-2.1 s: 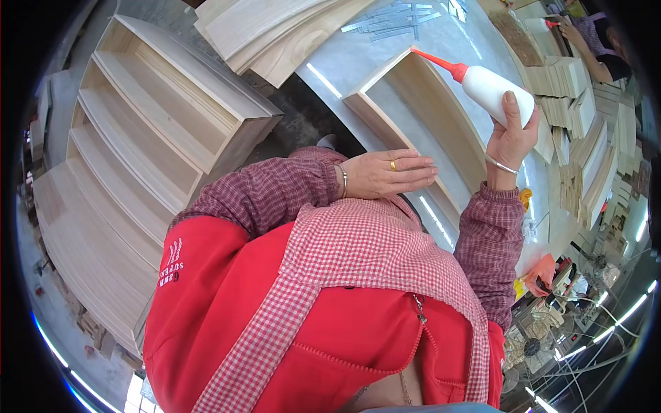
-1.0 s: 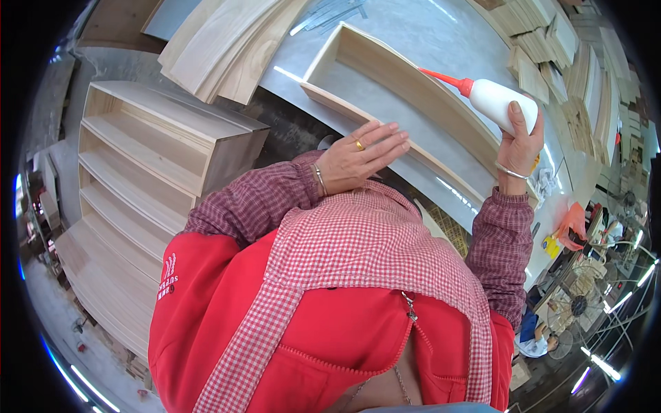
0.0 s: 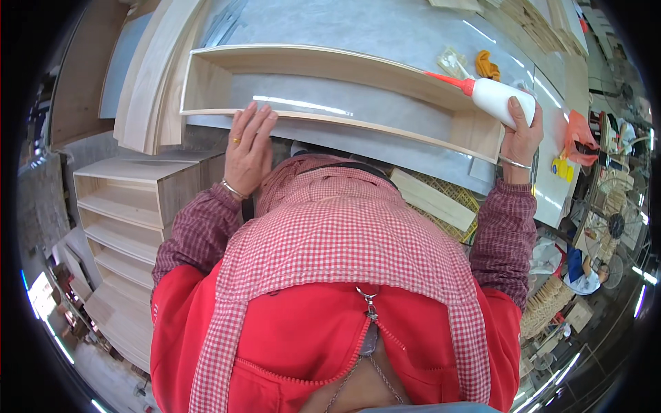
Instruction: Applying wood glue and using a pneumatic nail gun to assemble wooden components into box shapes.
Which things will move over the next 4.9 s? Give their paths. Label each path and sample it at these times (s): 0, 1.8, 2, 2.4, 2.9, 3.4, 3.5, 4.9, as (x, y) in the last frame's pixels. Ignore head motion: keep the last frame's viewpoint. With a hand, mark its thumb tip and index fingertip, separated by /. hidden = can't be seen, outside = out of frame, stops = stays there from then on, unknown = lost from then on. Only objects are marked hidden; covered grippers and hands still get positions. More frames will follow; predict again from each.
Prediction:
white glue bottle with red nozzle: (500, 100) (531, 172) (527, 185) (523, 174) (311, 60) (292, 57) (309, 62) (499, 180)
left hand: (264, 139)/(277, 114) (260, 141)/(269, 112) (260, 139)/(269, 110) (276, 139)/(287, 107) (236, 203)/(230, 182) (229, 198)/(222, 179) (233, 195)/(227, 174) (284, 183)/(292, 163)
right hand: (513, 100)/(523, 91) (542, 178)/(548, 169) (537, 190)/(544, 181) (533, 178)/(536, 166) (324, 48)/(343, 24) (290, 43)/(318, 22) (312, 49)/(338, 28) (513, 186)/(521, 180)

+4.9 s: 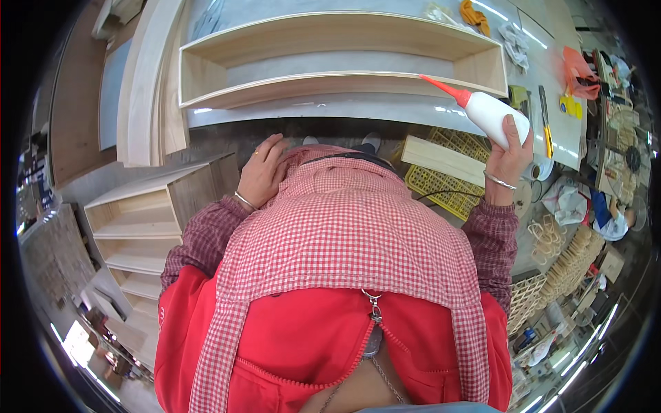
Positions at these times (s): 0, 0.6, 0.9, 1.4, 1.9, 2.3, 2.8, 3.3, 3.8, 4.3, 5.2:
white glue bottle with red nozzle: (494, 117) (531, 144) (539, 148) (533, 79) (506, 45) (523, 54) (482, 31) hidden hidden hidden (483, 31)
long thin pale wooden panel: (444, 162) (444, 162) (444, 162) (444, 162) (444, 162) (444, 162) (444, 162) (444, 162) (444, 162) (449, 164) (509, 212)
left hand: (284, 164)/(288, 144) (290, 157)/(297, 138) (295, 153)/(303, 133) (307, 170)/(308, 150) (315, 198)/(310, 183) (324, 191)/(320, 175) (323, 206)/(320, 190) (287, 193)/(286, 178) (274, 198)/(277, 187) (281, 206)/(283, 193) (456, 180)/(465, 173)
right hand: (508, 118)/(517, 112) (537, 148)/(542, 147) (548, 156)/(547, 155) (544, 88)/(533, 84) (511, 47)/(510, 53) (527, 58)/(522, 61) (489, 30)/(480, 36) (480, 123)/(476, 122) (387, 162)/(387, 166) (396, 164)/(392, 166) (481, 218)/(476, 210)

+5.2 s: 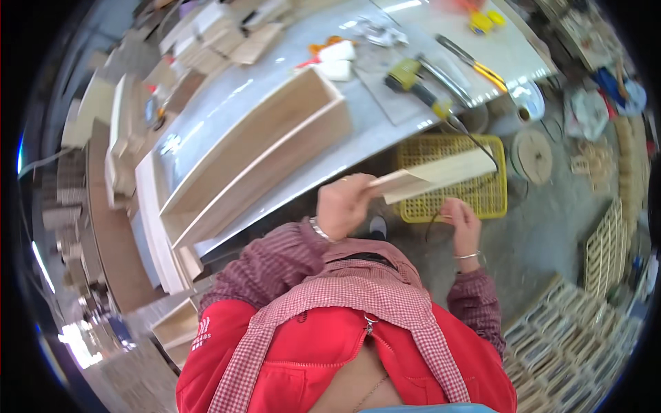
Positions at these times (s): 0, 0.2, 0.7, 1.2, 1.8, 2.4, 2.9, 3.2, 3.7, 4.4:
long thin pale wooden panel: (413, 183) (334, 198) (230, 165) (220, 145) (214, 150) (224, 164) (230, 167) (215, 166) (218, 152) (223, 147)
left hand: (365, 196)/(367, 183) (237, 200)/(239, 191) (152, 238)/(154, 235) (154, 247)/(156, 244) (158, 235)/(157, 231) (169, 227)/(170, 228) (174, 227)/(176, 229) (173, 241)/(171, 237) (182, 255)/(178, 251) (178, 254)/(176, 253)
right hand: (454, 207)/(449, 203) (473, 195)/(480, 190) (396, 90)/(395, 82) (344, 80)/(342, 74) (346, 82)/(346, 75) (368, 73)/(367, 67) (371, 67)/(368, 63) (364, 79)/(361, 73) (364, 102)/(364, 96) (363, 101)/(368, 99)

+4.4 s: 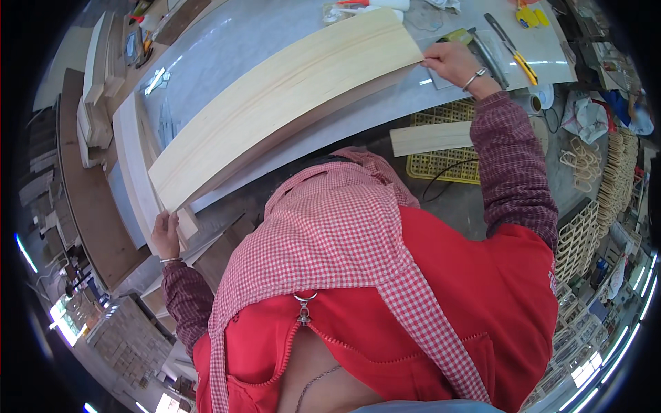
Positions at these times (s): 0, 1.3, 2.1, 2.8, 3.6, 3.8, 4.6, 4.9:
long thin pale wooden panel: (284, 91) (318, 53) (306, 54) (251, 108) (262, 99) (280, 93) (293, 68) (288, 71)
yellow-green pneumatic nail gun: (462, 40) (462, 40) (462, 40) (462, 40) (462, 40) (462, 40) (455, 52) (457, 55)
left hand: (172, 215)/(169, 212) (383, 89)/(361, 29) (382, 86)/(354, 29) (156, 191)/(157, 192) (288, 118)/(253, 57) (341, 109)/(323, 38) (323, 113)/(312, 44) (322, 113)/(309, 44)
right hand: (426, 61)/(429, 59) (403, 39)/(402, 25) (399, 42)/(394, 25) (426, 27)/(424, 18) (410, 29)/(412, 24) (404, 30)/(404, 23) (460, 77)/(468, 55) (461, 75)/(470, 54)

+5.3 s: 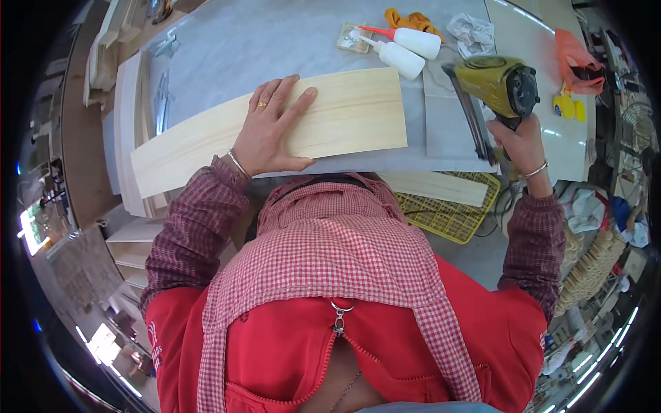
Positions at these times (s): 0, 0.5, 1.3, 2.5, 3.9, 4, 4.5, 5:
long thin pale wooden panel: (266, 124) (266, 128) hidden (270, 129) (274, 103) (275, 103) (281, 91) (309, 78)
yellow-green pneumatic nail gun: (494, 87) (469, 63) (474, 75) (483, 118) (482, 116) (483, 115) (510, 107) (470, 109)
right hand: (493, 125)/(495, 112) (470, 97)/(475, 72) (480, 104)/(481, 79) (496, 144)/(500, 130) (475, 150)/(482, 140) (477, 147)/(483, 139) (496, 131)/(500, 138) (460, 134)/(467, 130)

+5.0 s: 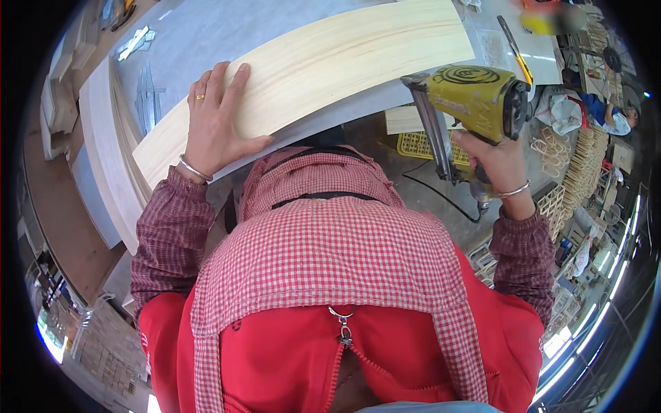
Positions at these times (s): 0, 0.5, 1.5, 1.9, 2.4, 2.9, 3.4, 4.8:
long thin pale wooden panel: (294, 74) (323, 79) (319, 142) (318, 147) (321, 143) (338, 144) (343, 141) (349, 87)
yellow-green pneumatic nail gun: (470, 103) (485, 115) (488, 103) (491, 102) (491, 104) (444, 122) (442, 119) (471, 128)
left hand: (264, 136)/(249, 68) (299, 129)/(294, 60) (318, 170)/(314, 116) (324, 176)/(322, 122) (337, 169)/(333, 114) (370, 162)/(369, 118) (377, 165)/(376, 115) (376, 109)/(365, 59)
right hand: (461, 135)/(466, 127) (474, 146)/(479, 134) (475, 134)/(480, 139) (476, 133)/(481, 132) (475, 135)/(480, 140) (437, 164)/(444, 157) (440, 161)/(444, 142) (459, 169)/(467, 144)

